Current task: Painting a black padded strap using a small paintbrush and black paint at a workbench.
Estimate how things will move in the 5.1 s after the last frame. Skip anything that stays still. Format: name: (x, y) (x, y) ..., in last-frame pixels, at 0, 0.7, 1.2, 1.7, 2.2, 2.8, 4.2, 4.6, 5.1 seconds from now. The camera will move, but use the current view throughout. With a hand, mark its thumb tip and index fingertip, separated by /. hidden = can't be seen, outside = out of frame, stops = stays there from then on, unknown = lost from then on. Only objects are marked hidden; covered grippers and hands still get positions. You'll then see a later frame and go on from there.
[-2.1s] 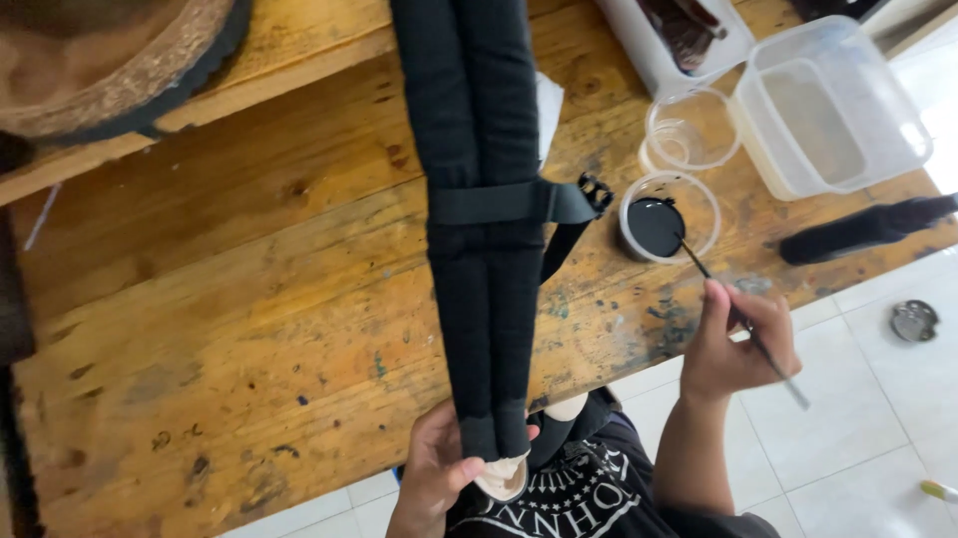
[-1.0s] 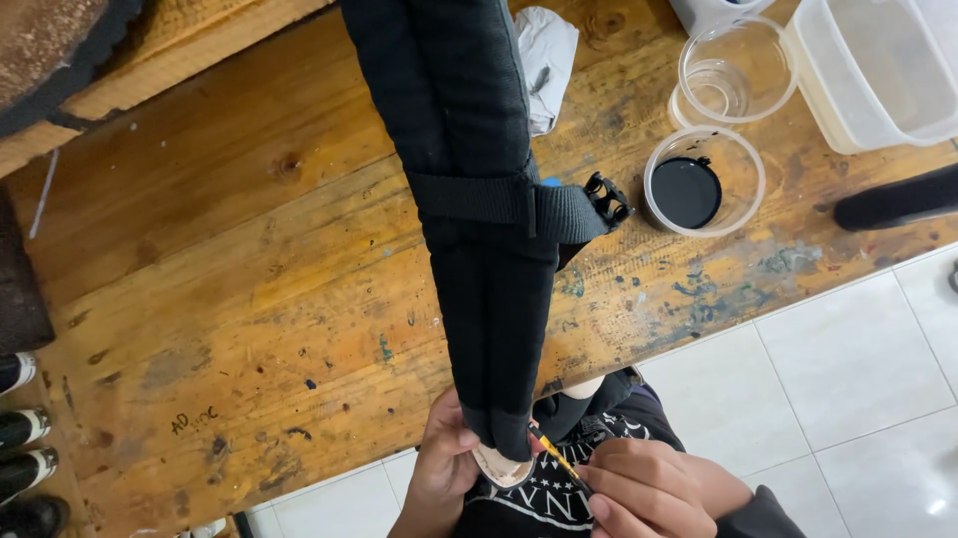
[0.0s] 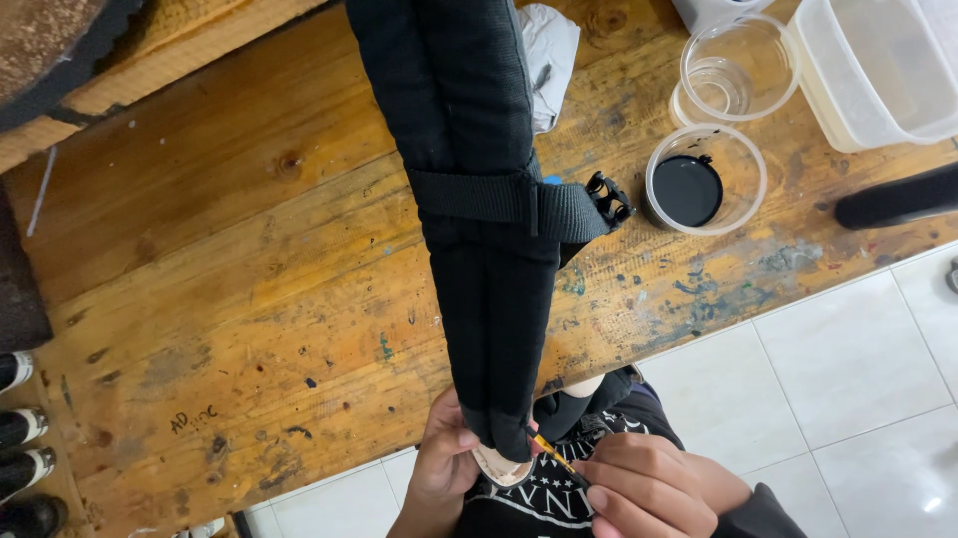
left hand: (476, 433)/(494, 398) (477, 432)/(499, 391) (476, 433)/(491, 399) (479, 434)/(498, 400) (474, 448)/(483, 387) (476, 451)/(487, 388) (475, 457)/(491, 392) (474, 454)/(489, 394) (472, 449)/(486, 397)

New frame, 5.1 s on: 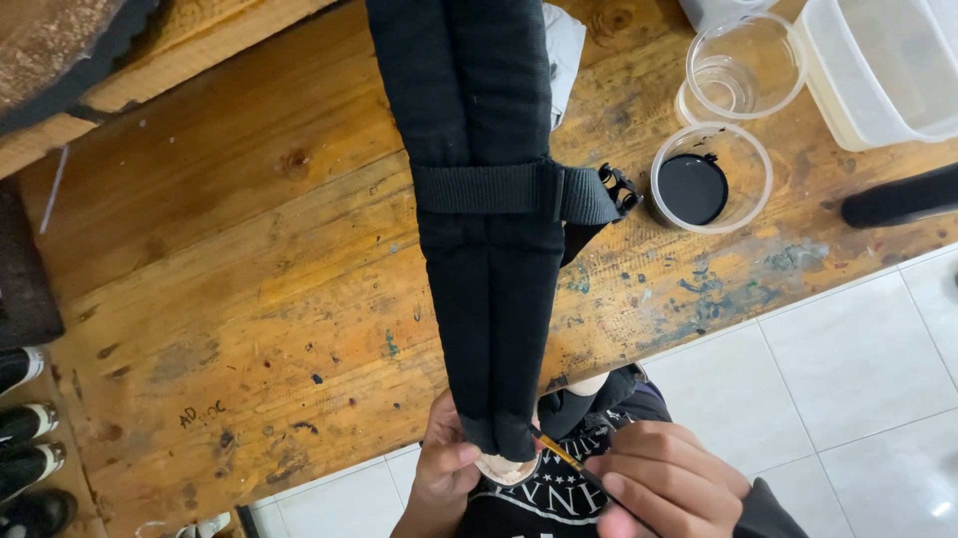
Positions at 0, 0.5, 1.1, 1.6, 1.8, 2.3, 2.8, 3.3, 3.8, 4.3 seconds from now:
black padded strap: (488, 212) (479, 205) (482, 202) (486, 198) (492, 205) (503, 208) stops
small black paintbrush: (596, 480) (862, 295) (786, 225) (798, 226) (831, 274) (605, 490) (585, 482) (583, 483) (591, 482) (592, 473)
left hand: (476, 448)/(491, 396) (474, 459)/(497, 388) (484, 458)/(525, 371) (483, 459)/(516, 372) (484, 470)/(534, 394) (484, 464)/(521, 420) (490, 464)/(497, 404) (489, 468)/(496, 396) (488, 467)/(502, 404) (483, 464)/(509, 412)
right hand: (598, 513)/(604, 473) (827, 250)/(815, 246) (758, 189)/(748, 212) (771, 188)/(751, 207) (810, 229)/(785, 229) (611, 503)/(613, 483) (577, 485)/(581, 487) (580, 488)/(585, 490) (592, 488)/(594, 486) (587, 501)/(590, 474)

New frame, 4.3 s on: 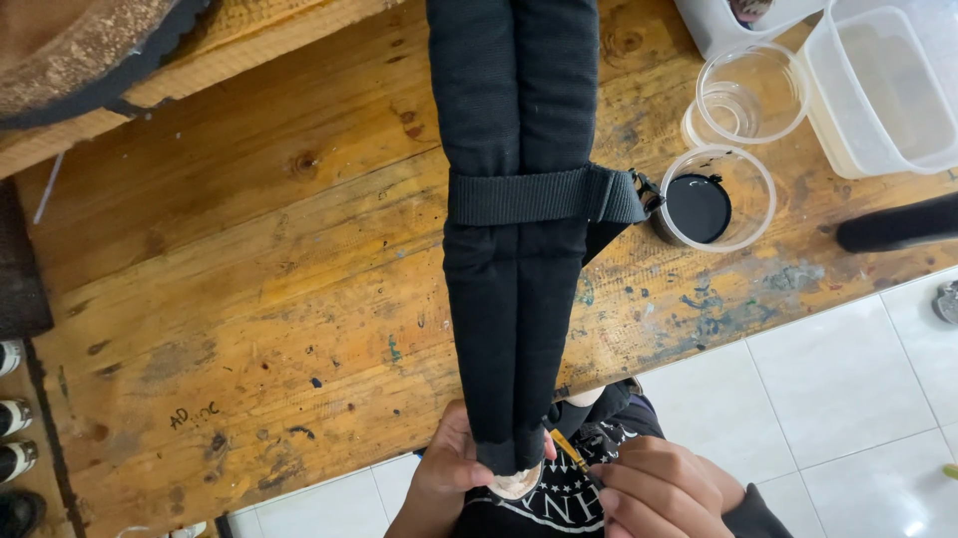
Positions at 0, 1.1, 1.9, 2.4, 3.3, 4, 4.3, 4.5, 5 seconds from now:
black padded strap: (518, 218) (516, 218) (524, 215) (523, 214) (491, 186) (511, 197) (517, 202) stops
small black paintbrush: (597, 483) (593, 483) (585, 493) (592, 482) (855, 269) (627, 468) (598, 468) (592, 471) (702, 460)
left hand: (487, 472)/(513, 421) (487, 472)/(514, 422) (505, 481)/(523, 419) (501, 485)/(526, 433) (485, 440)/(495, 411) (500, 445)/(515, 422) stops
right hand: (592, 511)/(594, 483) (586, 516)/(591, 485) (581, 511)/(586, 502) (592, 517)/(596, 491) (806, 230)/(796, 243) (562, 473)/(569, 443) (532, 463)/(532, 435) (528, 446)/(533, 438) (646, 393)/(670, 426)

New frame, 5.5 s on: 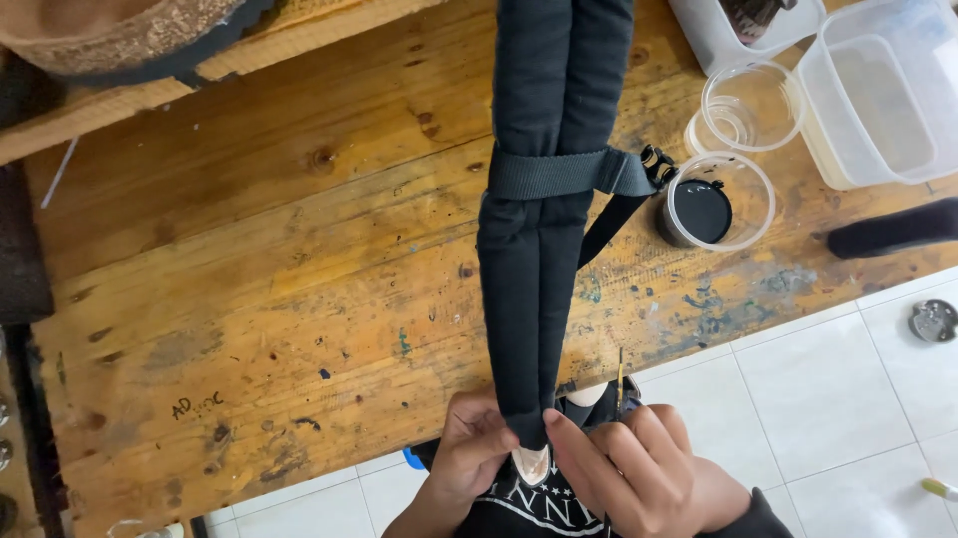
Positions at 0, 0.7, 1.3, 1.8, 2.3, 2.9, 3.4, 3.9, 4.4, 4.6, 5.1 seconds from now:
small black paintbrush: (614, 453) (631, 450) (623, 443) (621, 445) (649, 465) (614, 441) (641, 455) (611, 450) (630, 451) (623, 450) (646, 464)
right hand: (547, 447)/(549, 423) (560, 444)/(572, 431) (563, 424)/(576, 421) (551, 436)/(562, 423) (588, 409)/(598, 423) (558, 422)/(562, 419) (572, 435)/(580, 433) (558, 436)/(564, 437) (567, 432)/(574, 422) (564, 428)/(569, 421) (582, 425)/(593, 430)

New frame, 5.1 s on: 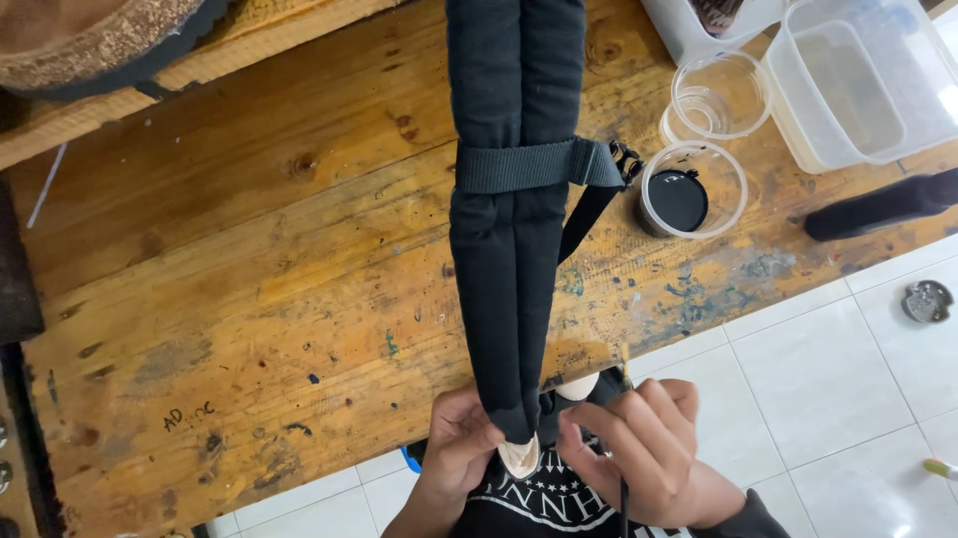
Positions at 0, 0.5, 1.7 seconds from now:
black padded strap: (513, 185) (481, 168) (466, 162)
small black paintbrush: (624, 450) (649, 413) (700, 274)
left hand: (503, 425)/(519, 403) (488, 420)/(504, 381) (492, 378)/(464, 374)
right hand: (561, 415)/(572, 419) (597, 401)/(600, 389) (713, 281)/(706, 253)

